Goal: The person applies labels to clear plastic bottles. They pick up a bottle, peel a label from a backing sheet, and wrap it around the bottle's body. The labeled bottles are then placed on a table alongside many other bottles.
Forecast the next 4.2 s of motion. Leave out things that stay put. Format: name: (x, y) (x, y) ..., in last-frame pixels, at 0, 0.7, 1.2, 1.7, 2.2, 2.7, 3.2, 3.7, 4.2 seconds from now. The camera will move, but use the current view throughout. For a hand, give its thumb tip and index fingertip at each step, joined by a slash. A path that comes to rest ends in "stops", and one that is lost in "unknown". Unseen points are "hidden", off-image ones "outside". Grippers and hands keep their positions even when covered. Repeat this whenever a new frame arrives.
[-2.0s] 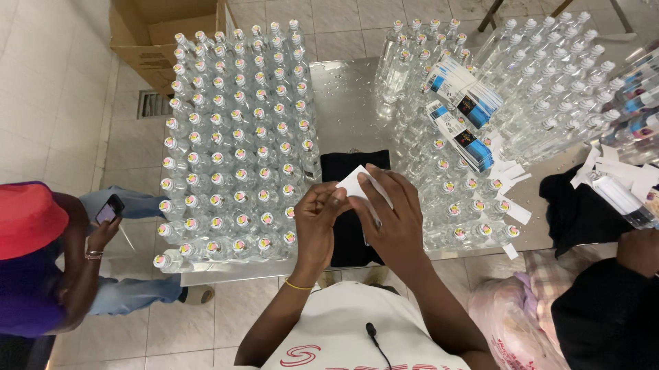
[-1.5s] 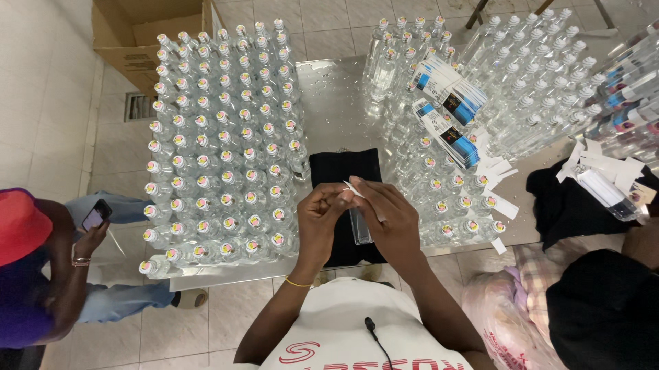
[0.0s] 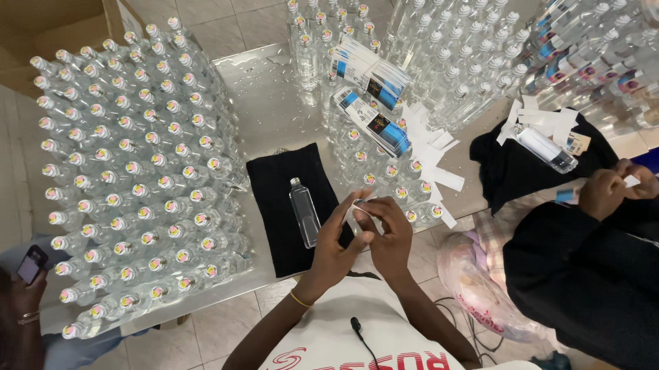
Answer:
clear plastic bottle: (304, 214) (304, 214) (304, 214) (304, 214) (304, 214) (304, 214) (304, 214) (304, 214) (295, 227)
blue, black and white label: (357, 214) (528, 217) (448, 177) (290, 216) (310, 231) (310, 232) (310, 232) (311, 231) (317, 230)
white backing strip: (357, 214) (407, 98) (426, 120) hidden hidden hidden hidden hidden hidden
left hand: (374, 234)/(359, 189) (374, 76)/(381, 70) (387, 168)/(403, 177) (279, 213)/(286, 211) (302, 234)/(297, 230) (305, 233)/(294, 234) (305, 233)/(296, 235) (305, 233)/(291, 232) (295, 216)/(305, 223)
right hand: (357, 212)/(359, 207) (563, 243)/(561, 238) (452, 202)/(452, 198) (334, 220)/(325, 203) (329, 230)/(330, 230) (324, 229)/(327, 233) (324, 229)/(328, 233) (308, 231)/(322, 233) (317, 245)/(334, 219)

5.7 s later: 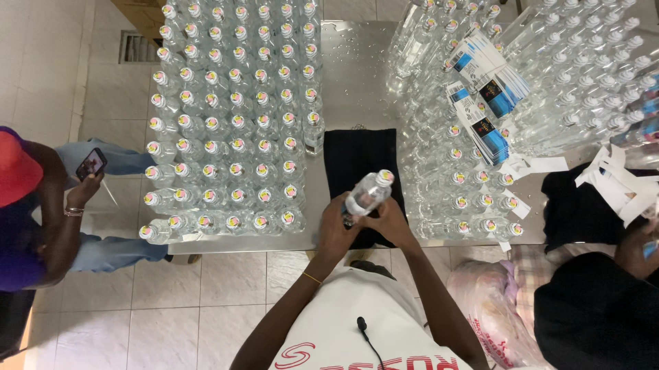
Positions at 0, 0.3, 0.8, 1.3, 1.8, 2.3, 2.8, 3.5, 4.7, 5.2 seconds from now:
clear plastic bottle: (368, 194) (329, 162) (316, 151) stops
clear plastic bottle: hidden hidden (408, 57) (408, 57) (409, 49) (375, 168) (379, 198) stops
blue, black and white label: (355, 209) (323, 172) hidden hidden hidden hidden hidden hidden hidden hidden
blue, black and white label: hidden hidden hidden (486, 119) (486, 113) (474, 132) (405, 176) (367, 180) (435, 166) (449, 167)
white backing strip: hidden hidden hidden hidden hidden (464, 135) (402, 177) (366, 178) (433, 165) (443, 165)
left hand: (367, 217)/(349, 193) (354, 230)/(341, 209) (362, 233)/(347, 203) (382, 106)/(372, 90) (419, 56)/(408, 27) (386, 152)/(360, 140) (364, 150)/(375, 151) (340, 173)/(350, 158) (387, 185)/(378, 157) (417, 167)/(411, 151)
right hand: (350, 221)/(360, 188) (328, 173)/(333, 162) (358, 185)/(364, 166) (446, 189)/(446, 177) (479, 148)/(482, 137) (491, 175)/(494, 164) (435, 209)/(429, 200) (356, 198)/(373, 181) (486, 160)/(494, 149) (436, 191)/(455, 172)

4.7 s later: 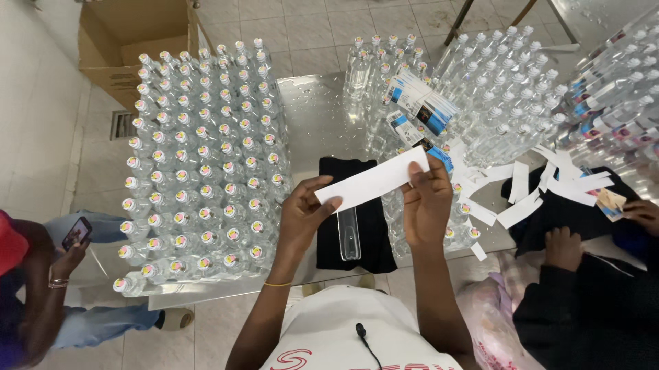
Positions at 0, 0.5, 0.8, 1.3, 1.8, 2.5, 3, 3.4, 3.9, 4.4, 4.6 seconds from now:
blue, black and white label: (373, 180) (376, 176) (374, 182) (377, 200) (352, 217) (398, 210) (433, 216) (454, 217) (498, 209) (549, 226) (505, 219)
white backing strip: (373, 180) (374, 176) (371, 182) (376, 200) (351, 219) (396, 212) (426, 219) (445, 220) (448, 178) (479, 142) hidden
left hand: (336, 204)/(326, 181) (353, 181)/(347, 169) (359, 186)/(352, 171) (358, 192)/(355, 183) (351, 197)/(346, 177) (398, 224)/(392, 195) (422, 211)/(429, 205) (450, 215)/(450, 208) (426, 154)/(431, 159) (496, 162)/(480, 139) (446, 175)/(450, 184)
right hand: (415, 168)/(420, 158) (370, 198)/(379, 178) (367, 194)/(376, 170) (384, 187)/(387, 183) (388, 210)/(389, 200) (403, 216)/(404, 210) (433, 216)/(431, 214) (451, 223)/(454, 218) (528, 242)/(526, 238) (560, 244)/(560, 242) (494, 230)/(495, 223)

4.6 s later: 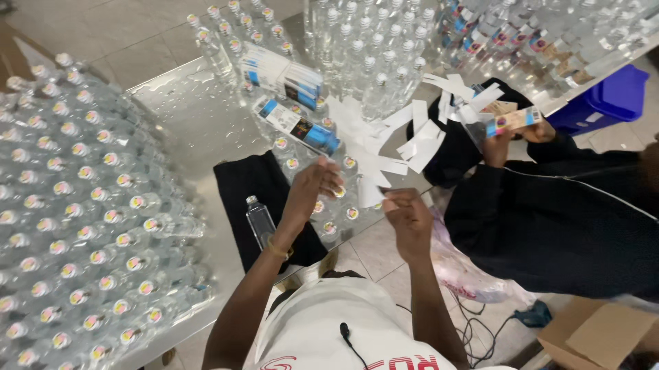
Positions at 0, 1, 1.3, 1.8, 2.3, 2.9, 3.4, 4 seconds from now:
clear plastic bottle: (262, 225) (262, 225) (262, 225) (262, 225) (262, 225) (262, 225) (252, 240) (236, 243)
blue, black and white label: (389, 192) (251, 264) (266, 239) (272, 250) (275, 251) (274, 250) (278, 253) (250, 261)
left hand: (325, 162)/(338, 164) (241, 264)/(236, 242) (233, 273)/(236, 274) (262, 253)/(263, 259) (266, 255)/(265, 255) (268, 255)/(269, 260) (238, 248)/(236, 239) (239, 251)/(218, 227)
right hand: (386, 203)/(386, 195) (264, 254)/(265, 256) (275, 234)/(279, 247) (281, 241)/(288, 247) (281, 241)/(286, 246) (276, 246)/(293, 236) (276, 271)/(294, 231) (242, 279)/(247, 230)

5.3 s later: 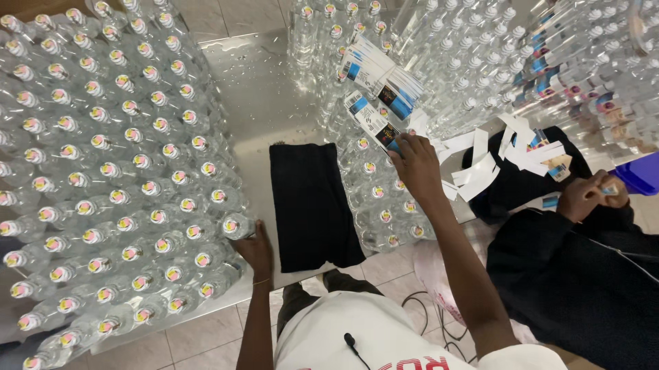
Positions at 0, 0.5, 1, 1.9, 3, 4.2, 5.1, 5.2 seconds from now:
clear plastic bottle: (304, 36) (304, 36) (311, 42) (326, 215) stops
blue, black and white label: (375, 123) (375, 124) (458, 166) (385, 171) (336, 232) (348, 231) (374, 212) (389, 209)
white backing strip: hidden hidden (456, 168) (385, 171) (337, 235) (349, 234) (375, 214) (389, 211)
left hand: (267, 219)/(241, 220) (254, 217)/(230, 234) (320, 54)/(288, 35) (331, 205)/(303, 198) (325, 222)/(316, 196) (331, 225)/(332, 216) (362, 209)/(348, 188) (373, 223)/(377, 206)
right hand: (389, 152)/(395, 137) (396, 145)/(395, 137) (475, 197)/(480, 191) (417, 199)/(417, 187) (349, 217)/(362, 177) (344, 224)/(345, 215) (399, 211)/(399, 202) (403, 214)/(402, 205)

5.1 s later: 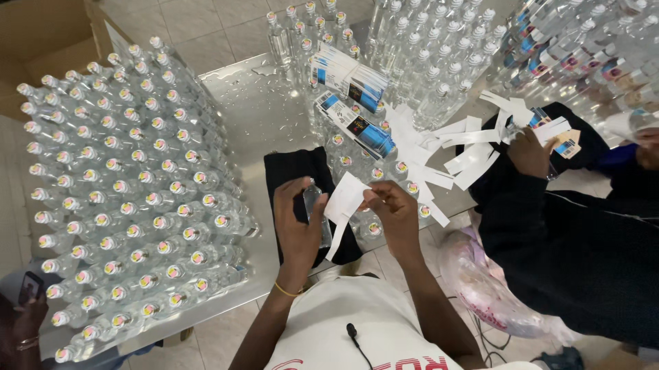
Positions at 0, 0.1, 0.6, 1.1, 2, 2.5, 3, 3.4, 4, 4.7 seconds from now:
blue, black and white label: (345, 199) (353, 193) (375, 215) (375, 212) (520, 227) (556, 216) (352, 201) (279, 210) (317, 233) (310, 236)
white backing strip: (345, 201) (352, 195) (371, 212) (372, 214) (373, 134) hidden hidden hidden hidden hidden
left hand: (321, 194)/(306, 176) (332, 205)/(335, 190) (369, 211)/(375, 197) (357, 206)/(370, 200) (340, 107)/(347, 126) (441, 117)/(442, 102) (336, 217)/(333, 206) (267, 223)/(259, 209) (305, 235)/(304, 236) (301, 240)/(299, 241)
right hand: (366, 195)/(366, 188) (371, 198)/(370, 190) (374, 215)/(374, 206) (373, 213)/(374, 205) (568, 261)/(576, 254) (568, 237)/(574, 221) (337, 241)/(337, 204) (321, 233)/(316, 232) (327, 232)/(333, 234) (315, 226)/(323, 245)

